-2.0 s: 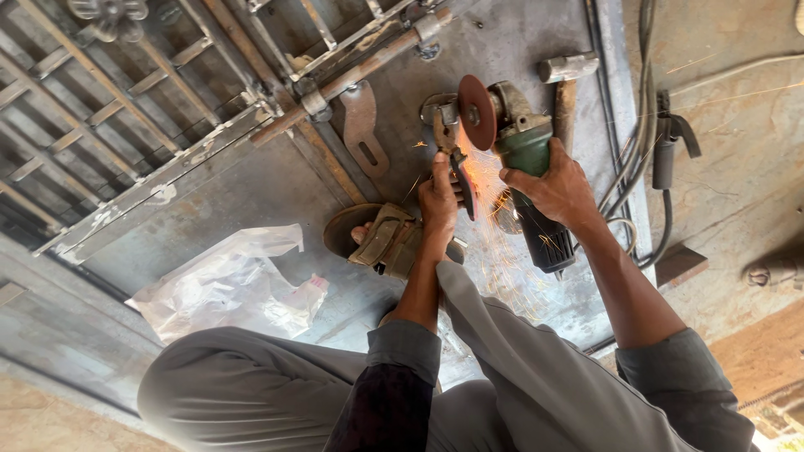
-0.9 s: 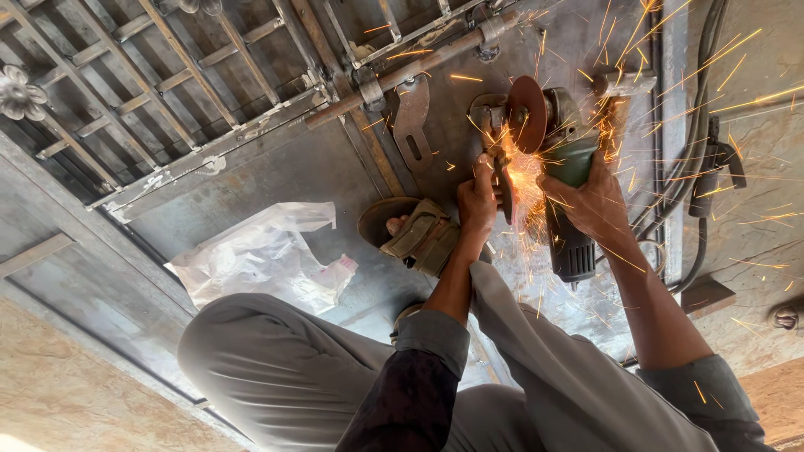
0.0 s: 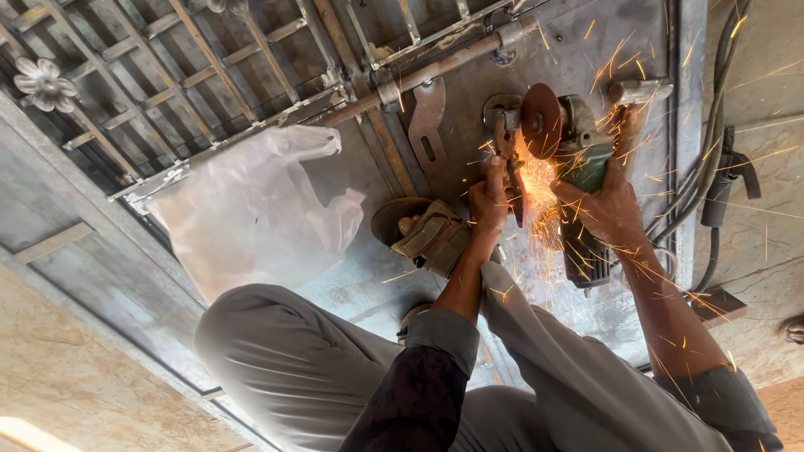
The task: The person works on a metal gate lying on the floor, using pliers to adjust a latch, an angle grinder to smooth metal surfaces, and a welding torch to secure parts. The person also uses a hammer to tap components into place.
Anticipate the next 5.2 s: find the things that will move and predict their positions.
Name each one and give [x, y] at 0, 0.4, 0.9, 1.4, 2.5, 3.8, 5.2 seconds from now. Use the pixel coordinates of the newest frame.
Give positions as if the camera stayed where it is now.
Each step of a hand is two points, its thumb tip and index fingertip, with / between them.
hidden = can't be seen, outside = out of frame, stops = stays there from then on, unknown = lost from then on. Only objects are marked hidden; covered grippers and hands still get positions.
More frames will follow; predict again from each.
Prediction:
green angle grinder: [582, 173] [588, 163] [582, 184] [580, 176] [626, 172] [600, 126] [560, 119]
red-handled pliers: [507, 161] [507, 159] [506, 165] [505, 164] [509, 170] [471, 133] [476, 123]
small metal bolt sleeve: [509, 34] [509, 34] [509, 34] [509, 34] [509, 34] [509, 34] [463, 70]
left hand: [496, 156]/[508, 184] [495, 155]/[516, 182] [484, 163]/[521, 184] [487, 157]/[506, 190] [490, 169]/[520, 182] [444, 136]/[504, 139] [441, 138]/[501, 146]
right hand: [554, 187]/[587, 167] [564, 175]/[596, 157] [558, 197]/[596, 176] [554, 191]/[599, 167] [603, 179]/[627, 156] [575, 148]/[615, 111] [532, 143]/[579, 95]

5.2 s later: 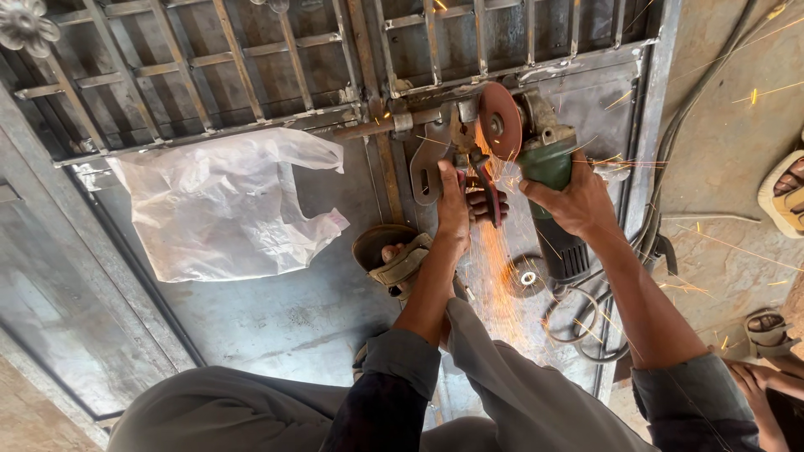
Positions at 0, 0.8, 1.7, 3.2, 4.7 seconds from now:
left hand: [439, 167]/[488, 186] [441, 166]/[480, 185] [442, 164]/[472, 174] [446, 169]/[471, 183] [444, 168]/[479, 191]

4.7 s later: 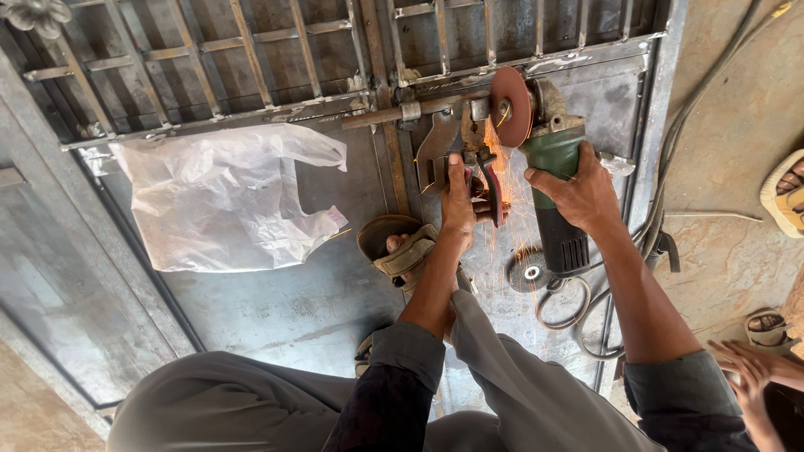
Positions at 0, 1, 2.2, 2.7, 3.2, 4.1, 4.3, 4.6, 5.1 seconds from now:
green angle grinder: [553, 161] [566, 149] [644, 156] [638, 206] [636, 195] [584, 187] [563, 179] [567, 182] [555, 186]
red-handled pliers: [479, 158] [475, 157] [457, 170] [442, 176] [440, 183] [440, 183] [440, 183] [428, 174] [419, 177]
small metal bolt sleeve: [479, 109] [478, 108] [450, 116] [441, 132] [440, 139] [440, 139] [440, 139] [431, 134] [438, 138]
left hand: [451, 159]/[484, 183] [447, 158]/[483, 184] [469, 180]/[471, 191] [477, 216]/[431, 185] [573, 298]/[605, 279] [522, 255]/[495, 208] [461, 214]/[419, 186] [434, 213]/[408, 203] [398, 231]/[408, 195]
right hand: [529, 175]/[563, 153] [541, 163]/[573, 144] [628, 161]/[653, 133] [643, 204]/[639, 188] [641, 194]/[635, 188] [558, 195]/[600, 166] [541, 182]/[583, 172] [511, 203]/[559, 183] [388, 232]/[448, 177]

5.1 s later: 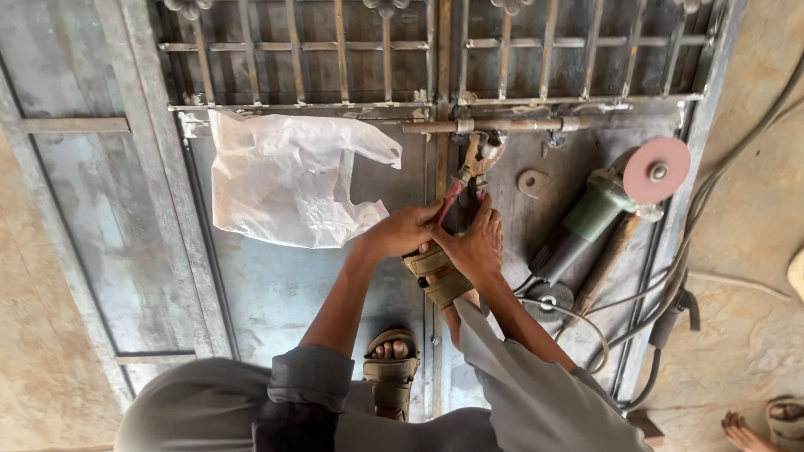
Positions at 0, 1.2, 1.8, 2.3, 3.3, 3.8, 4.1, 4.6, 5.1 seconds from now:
red-handled pliers: [469, 176] [399, 184] [437, 188] [491, 215] [496, 229] stops
white plastic bag: [291, 180] [233, 244] [251, 256] stops
small metal bolt sleeve: [491, 144] [370, 155] [408, 166] [371, 154] [398, 132] [412, 132] stops
left hand: [437, 228]/[451, 198] [310, 202]/[293, 193] [413, 171]/[393, 162] [376, 161]/[370, 168] [397, 133]/[391, 123] [410, 138]/[404, 121] [411, 138]/[404, 124] [411, 142]/[404, 123] [416, 147]/[412, 123]
right hand: [429, 225]/[492, 186] [434, 221]/[448, 186] [470, 215]/[480, 212] [525, 248]/[530, 238] [486, 173]/[485, 173] [481, 178]/[479, 176] [477, 177]/[477, 177] [474, 182]/[475, 175] [471, 184]/[473, 175]

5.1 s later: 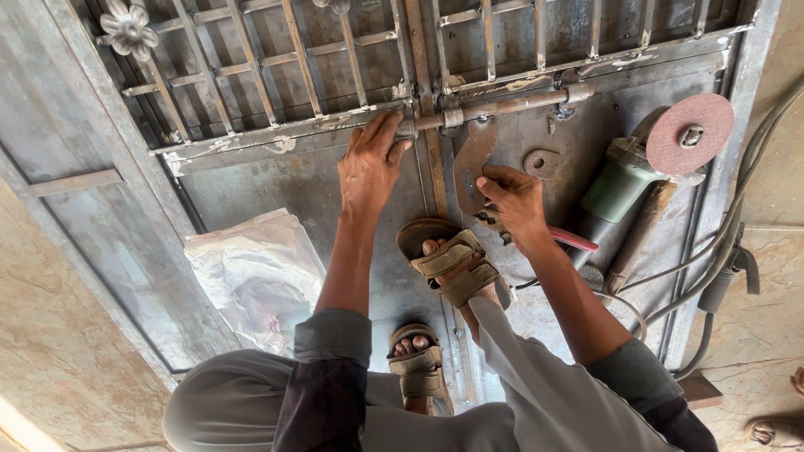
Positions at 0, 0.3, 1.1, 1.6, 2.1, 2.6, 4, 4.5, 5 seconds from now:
red-handled pliers: [504, 226] [504, 226] [504, 226] [504, 226] [504, 226] [499, 247] [412, 176] [419, 174] [404, 194]
left hand: [408, 140]/[399, 114] [407, 140]/[400, 117] [409, 136]/[400, 109] [402, 139]/[374, 132] [417, 137]/[405, 143] [416, 140]/[406, 139] [413, 130]/[404, 134] [415, 131]/[405, 132] [419, 132]/[406, 140]
right hand: [473, 173]/[476, 160] [472, 172]/[473, 165] [465, 167]/[465, 165] [467, 166]/[469, 164] [504, 249]/[510, 200] [504, 260]/[512, 233] [462, 194]/[471, 171] [464, 195]/[468, 177] [454, 202]/[458, 185]

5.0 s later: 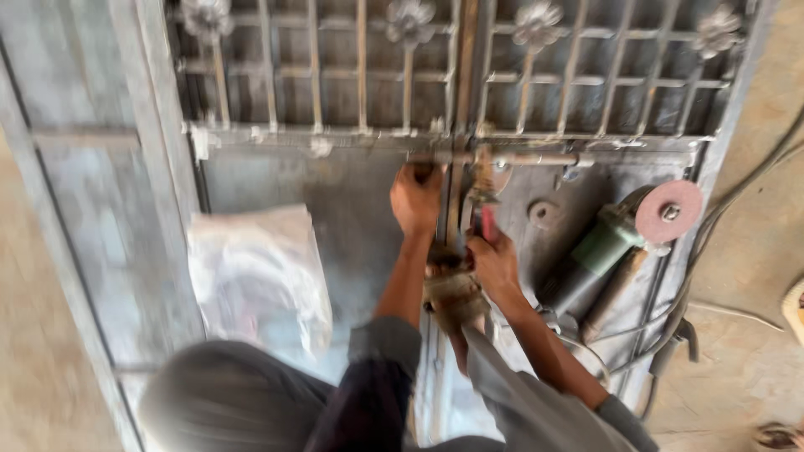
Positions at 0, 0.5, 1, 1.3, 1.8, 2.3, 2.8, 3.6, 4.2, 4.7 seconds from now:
red-handled pliers: [484, 201] [559, 238] [591, 258] stops
sliding latch bolt with hasp handle: [498, 158] [498, 158] [492, 165] [492, 165] [537, 166] [526, 167] [495, 165] stops
small metal bolt sleeve: [442, 157] [442, 157] [436, 164] [437, 163] [434, 162] [433, 166] stops
wooden-handled hammer: [622, 279] [622, 279] [622, 279] [622, 279] [622, 279] [622, 279] [622, 279] [622, 279] [622, 279] [685, 313]
left hand: [441, 165]/[426, 170] [433, 173]/[422, 172] [431, 166]/[425, 161] [430, 167]/[426, 163] [429, 167]/[425, 163] [428, 169]/[422, 168] [425, 170]/[420, 167] [430, 171]/[422, 160] [418, 171]/[411, 174] [420, 190]/[414, 184]
right hand: [463, 233]/[468, 219] [495, 246]/[508, 231] [478, 207]/[475, 214] [478, 207]/[478, 213] [526, 198]/[524, 201] [512, 204]/[505, 207] [478, 210]/[475, 213] [483, 201]/[477, 210] [482, 201]/[476, 217] [655, 321]/[704, 320]

